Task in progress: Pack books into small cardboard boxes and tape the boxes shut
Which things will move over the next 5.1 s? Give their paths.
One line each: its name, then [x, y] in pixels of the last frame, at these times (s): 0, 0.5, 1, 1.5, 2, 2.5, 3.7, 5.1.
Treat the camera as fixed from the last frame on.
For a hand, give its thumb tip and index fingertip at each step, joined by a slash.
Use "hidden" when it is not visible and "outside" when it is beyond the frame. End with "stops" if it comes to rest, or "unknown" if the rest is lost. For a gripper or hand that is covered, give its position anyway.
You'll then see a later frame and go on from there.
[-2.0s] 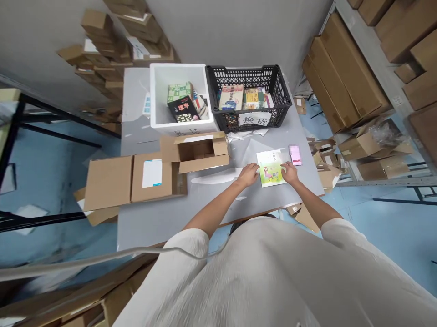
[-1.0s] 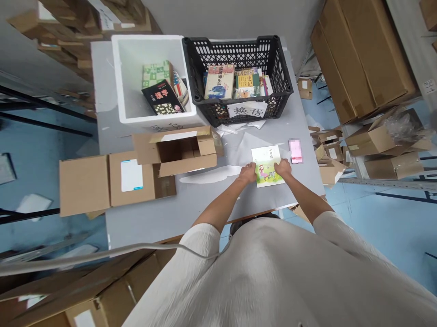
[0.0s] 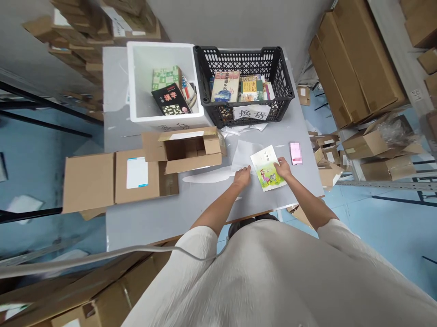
green and white picture book: [268, 168] [271, 170] [257, 173] [259, 175] [258, 177] [258, 177] [258, 177] [256, 173]
clear plastic wrapper: [242, 153] [241, 163] [242, 168] [247, 168] [244, 169] [213, 152] [180, 146] [188, 146]
left hand: [249, 176]/[251, 170] [245, 171]/[248, 172] [242, 173]/[244, 171] [245, 178]/[248, 173] [240, 176]/[246, 174] [206, 158]/[217, 151] [195, 159]/[201, 155] [257, 188]/[260, 177]
right hand: [275, 163]/[275, 161] [279, 162]/[278, 162] [265, 166]/[264, 166] [266, 174]/[265, 167] [249, 175]/[245, 161] [219, 153]/[217, 150] [217, 152]/[214, 148] [262, 179]/[262, 173]

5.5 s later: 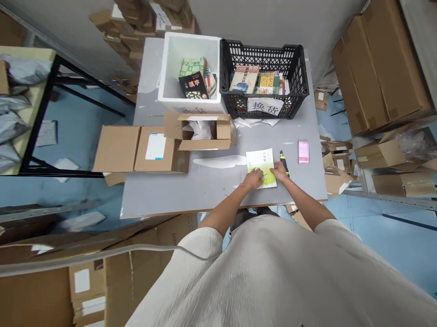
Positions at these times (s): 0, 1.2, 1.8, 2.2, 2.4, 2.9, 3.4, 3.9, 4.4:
green and white picture book: [261, 168] [259, 164] [259, 160] [261, 159] [259, 164] [260, 168] [267, 165] [263, 130] [256, 100]
left hand: [262, 181]/[264, 174] [248, 164]/[247, 163] [261, 158]/[260, 158] [253, 160]/[253, 159] [249, 161]/[249, 159] [250, 160]/[248, 160] [250, 171]/[253, 157] [247, 146]/[245, 138] [243, 116]/[237, 106]
right hand: [270, 169]/[272, 163] [269, 167]/[270, 168] [260, 164]/[260, 162] [257, 168]/[254, 165] [269, 165]/[272, 161] [271, 176]/[275, 173] [275, 173]/[281, 172] [273, 147]/[276, 139] [267, 112]/[269, 109]

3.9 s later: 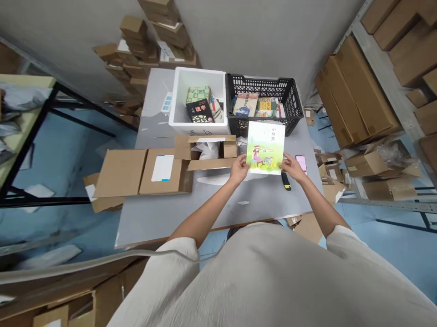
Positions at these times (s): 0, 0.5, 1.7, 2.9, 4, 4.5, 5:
green and white picture book: [266, 147] [258, 122] [255, 104] stops
clear plastic wrapper: [209, 150] [209, 150] [209, 150] [221, 156] [274, 153] [335, 172] [375, 206]
small open cardboard box: [211, 152] [211, 152] [213, 152] [229, 157] [280, 153] [330, 171] [362, 205]
left hand: [253, 163]/[249, 156] [248, 136]/[241, 128] [192, 164]/[184, 151] [212, 173]/[204, 152] [264, 169]/[259, 144] unknown
right hand: [277, 162]/[279, 155] [270, 132]/[270, 129] [236, 163]/[237, 147] [240, 171]/[244, 157] [291, 173]/[297, 162] [344, 195]/[352, 186] [383, 228]/[396, 228]

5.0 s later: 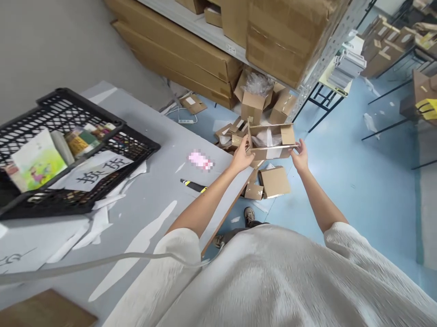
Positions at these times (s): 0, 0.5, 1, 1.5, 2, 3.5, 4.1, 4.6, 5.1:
small open cardboard box: [272, 142] [254, 152] [256, 152] [256, 152] hidden hidden hidden hidden hidden
small taped cardboard box with white label: [44, 312] [44, 312] [44, 312] [44, 312] [44, 312] [63, 305] [140, 223] [153, 222] [153, 222]
left hand: [253, 154]/[247, 133] [238, 161]/[232, 144] [195, 186]/[182, 170] [128, 241]/[108, 228] [58, 323]/[27, 319] outside [125, 273]/[123, 253] [113, 253]/[90, 245] unknown
right hand: [286, 148]/[296, 137] [265, 153]/[264, 147] [219, 163]/[218, 158] [157, 204]/[157, 198] [88, 270]/[89, 264] [66, 290]/[66, 272] [158, 219]/[161, 207] [149, 208]/[148, 195] [139, 209]/[142, 188]

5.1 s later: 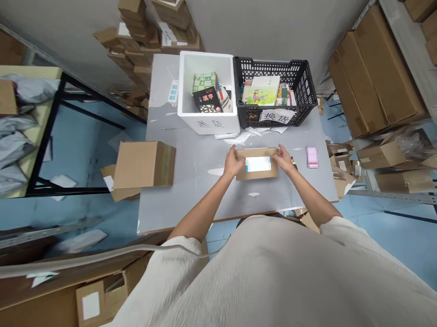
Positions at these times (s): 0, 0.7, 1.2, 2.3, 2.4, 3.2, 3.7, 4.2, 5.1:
black and yellow utility knife: [293, 163] [293, 163] [293, 166] [299, 151] [296, 145] [254, 161] [251, 160] [252, 161] [272, 159]
right hand: [271, 154]/[277, 143] [276, 168]/[278, 161] [292, 175]/[293, 170] [298, 157]/[297, 154] [296, 151]/[294, 151] [255, 162]/[254, 159] [254, 161]/[254, 160] [255, 163]/[255, 160] [276, 159]/[274, 159]

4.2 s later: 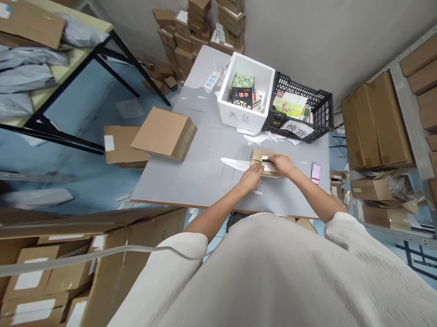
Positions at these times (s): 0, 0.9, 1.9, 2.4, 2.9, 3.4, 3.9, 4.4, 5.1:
black and yellow utility knife: [268, 161] [285, 164] [305, 168] [304, 171] [297, 165] [297, 167] [303, 174] [300, 169] [295, 172]
left hand: [258, 176]/[265, 167] [255, 176]/[263, 168] [269, 172]/[271, 166] [275, 173]/[275, 166] [273, 174]/[276, 166] [273, 174]/[276, 166] [274, 174]/[277, 164] [276, 164]/[279, 158] [277, 165]/[280, 155]
right hand: [270, 163]/[269, 162] [288, 166]/[285, 166] [307, 172]/[303, 170] [304, 173]/[300, 172] [299, 167]/[294, 167] [296, 170]/[294, 171] [299, 175]/[300, 179] [301, 172]/[297, 173] [295, 175]/[292, 170]

